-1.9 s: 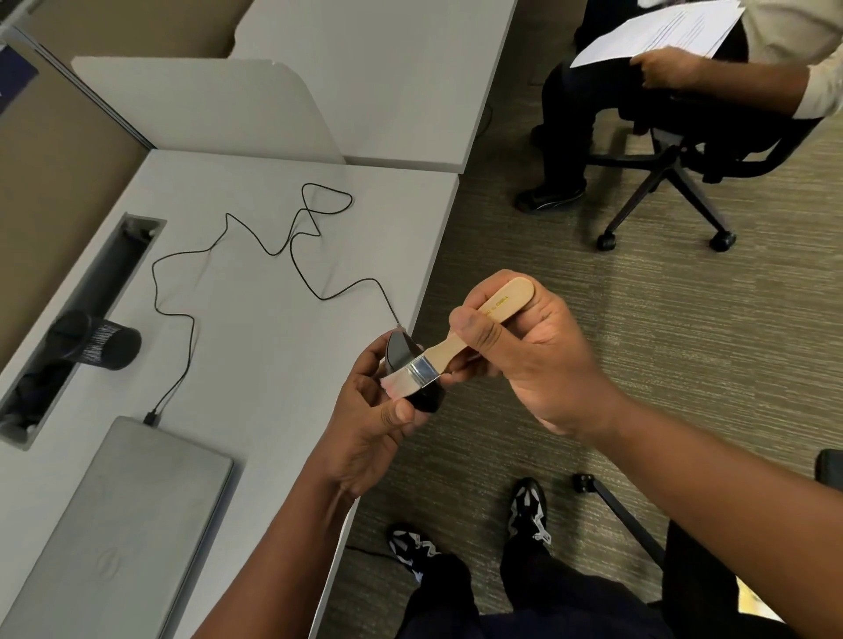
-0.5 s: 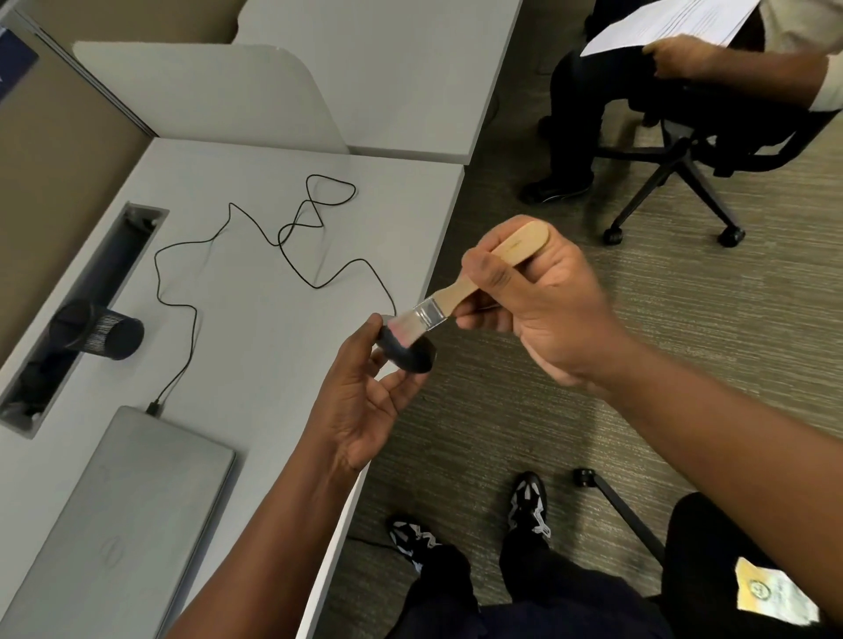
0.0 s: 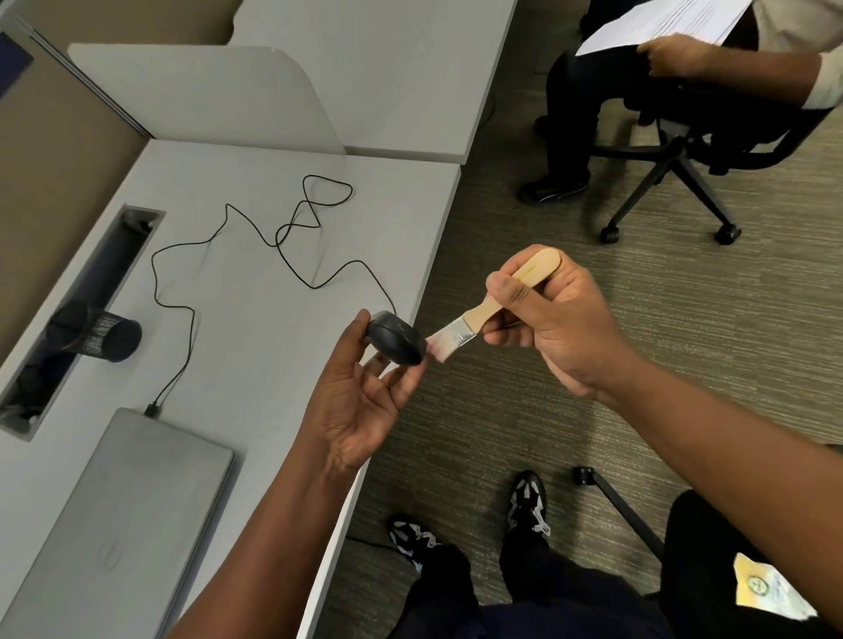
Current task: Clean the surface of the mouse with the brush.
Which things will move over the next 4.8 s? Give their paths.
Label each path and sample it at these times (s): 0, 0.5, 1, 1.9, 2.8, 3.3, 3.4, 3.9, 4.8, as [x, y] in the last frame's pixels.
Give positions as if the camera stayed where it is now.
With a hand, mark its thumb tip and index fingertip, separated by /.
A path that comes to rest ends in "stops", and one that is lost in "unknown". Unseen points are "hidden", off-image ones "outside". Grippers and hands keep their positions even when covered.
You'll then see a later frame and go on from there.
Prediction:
black wired computer mouse: [396, 339] [397, 346] [421, 371] [431, 367] [430, 359] [428, 360] [433, 361] [422, 357] [422, 360]
small wooden-handled brush: [491, 306] [484, 324] [494, 284] [499, 314] [502, 276] [510, 317] [500, 290] [512, 314] [490, 315]
left hand: [378, 318]/[393, 324] [389, 337]/[399, 322] [412, 376]/[413, 313] [448, 409]/[410, 327] [447, 398]/[405, 315] [446, 399]/[393, 312] [449, 401]/[395, 312] [441, 396]/[387, 310] [437, 397]/[391, 307]
right hand: [491, 282]/[498, 281] [480, 295]/[489, 298] [502, 255]/[505, 263] [493, 303]/[494, 308] [493, 267]/[496, 275] [499, 290]/[497, 302] [491, 278]/[488, 285] [498, 291]/[499, 301] [495, 326]/[471, 306]

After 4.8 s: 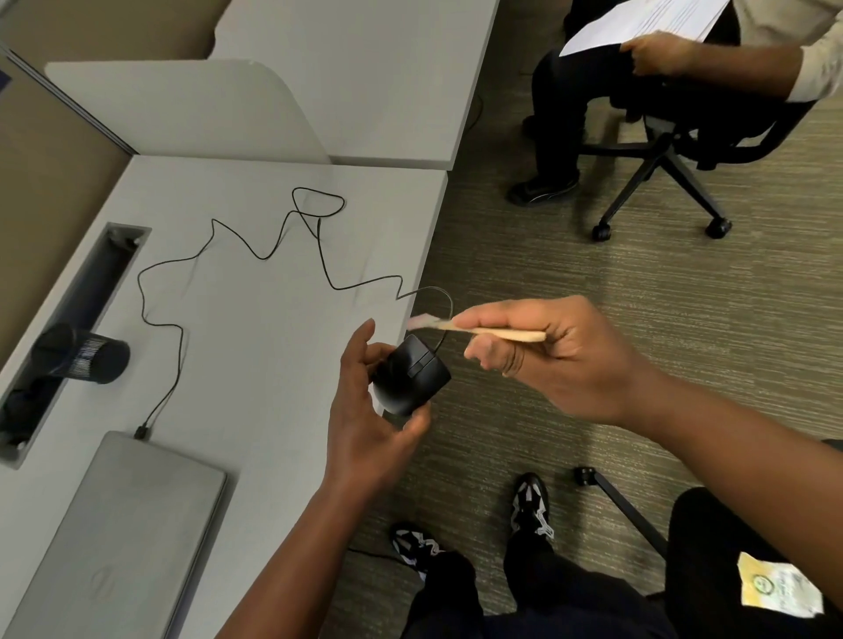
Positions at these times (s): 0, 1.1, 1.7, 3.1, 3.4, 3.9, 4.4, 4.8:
black wired computer mouse: [411, 375] [414, 380] [416, 376] [424, 382] [428, 384] [430, 387] [427, 390] [436, 388]
small wooden-handled brush: [476, 331] [516, 321] [513, 337] [474, 350] [504, 321] [481, 363] [504, 339] [481, 340]
left hand: [429, 412]/[376, 324] [432, 415]/[379, 327] [436, 412]/[379, 320] [439, 419]/[386, 323] [442, 424]/[384, 322] stops
right hand: [482, 343]/[456, 322] [513, 306]/[493, 318] [514, 316]/[491, 326] [484, 329]/[466, 339] [507, 313]/[489, 316] [486, 361]/[473, 373] [501, 342]/[483, 352] [483, 342]/[460, 348]

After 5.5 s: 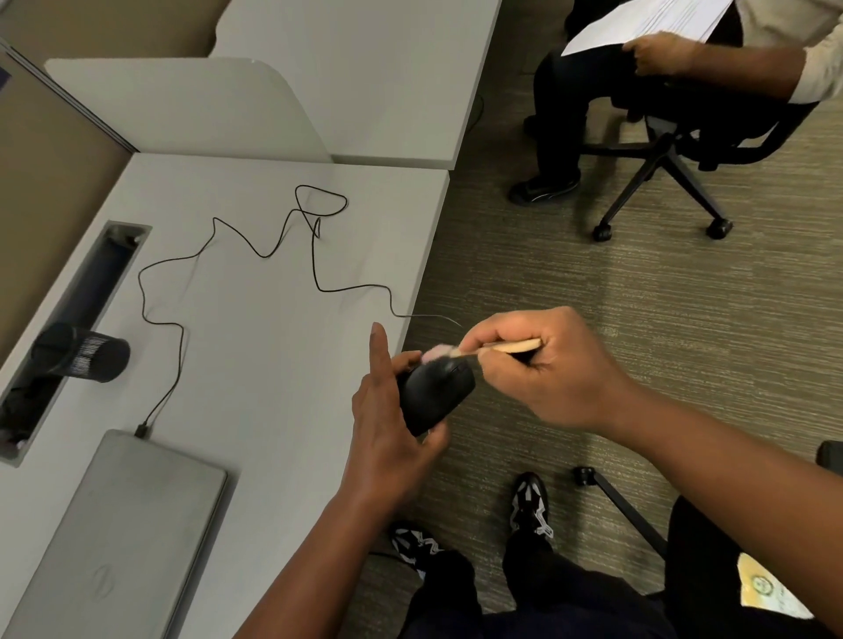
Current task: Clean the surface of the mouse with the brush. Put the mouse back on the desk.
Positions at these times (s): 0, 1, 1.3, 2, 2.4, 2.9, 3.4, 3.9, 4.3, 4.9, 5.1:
black wired computer mouse: [436, 393] [435, 395] [432, 397] [428, 386] [415, 376] [417, 372] [408, 361] [401, 353] [380, 348] [328, 317] [308, 302]
small wooden-handled brush: [482, 350] [487, 352] [483, 369] [478, 352] [502, 363] [518, 355] [480, 335] [423, 305] [357, 299] [295, 286] [279, 271]
left hand: [444, 425]/[371, 327] [439, 426]/[410, 358] [442, 426]/[412, 363] [446, 410]/[397, 342] [444, 403]/[362, 322] [449, 407]/[328, 317] [444, 383]/[324, 322] [373, 368]/[308, 332] [306, 317]/[332, 322] [271, 317]/[265, 289] [235, 284]/[234, 274]
right hand: [482, 358]/[462, 365] [495, 369]/[475, 372] [496, 378]/[475, 377] [486, 371]/[462, 364] [509, 380]/[482, 379] [521, 371]/[507, 370] [448, 357]/[461, 336] [397, 341]/[411, 312] [355, 335]/[350, 313] [282, 365]/[283, 299] [276, 340]/[271, 281]

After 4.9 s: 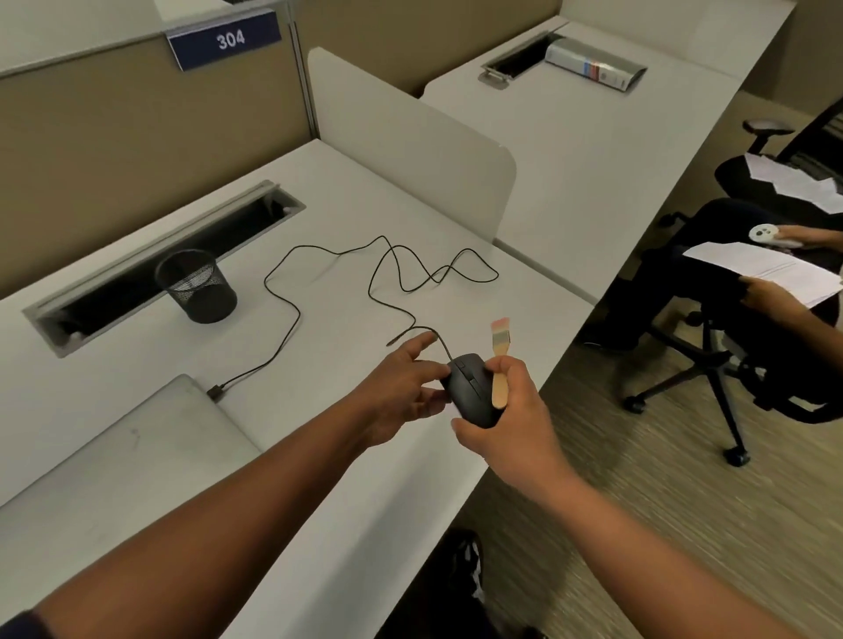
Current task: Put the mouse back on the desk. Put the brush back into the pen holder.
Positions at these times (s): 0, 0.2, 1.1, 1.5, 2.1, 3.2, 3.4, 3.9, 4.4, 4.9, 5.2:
black wired computer mouse: [474, 390] [450, 364] [422, 363] [420, 367] [425, 362] [454, 359] stops
small wooden-handled brush: [501, 362] [473, 333] [449, 316] [446, 319] [451, 316] [202, 265] [184, 261] [190, 269] [189, 279] stops
left hand: [447, 371]/[438, 336] [416, 318]/[410, 305] [407, 329]/[374, 306] [407, 332]/[372, 308] [403, 327]/[371, 314] [174, 399]/[178, 397] [161, 391]/[172, 393] stops
right hand: [447, 425]/[480, 366] [435, 392]/[457, 337] [420, 361]/[439, 325] [422, 363]/[438, 328] [424, 353]/[442, 322] [219, 272]/[215, 271] [191, 260]/[190, 263] [189, 267]/[194, 268] [189, 270]/[202, 276] [187, 275]/[200, 276] [190, 281]/[202, 279]

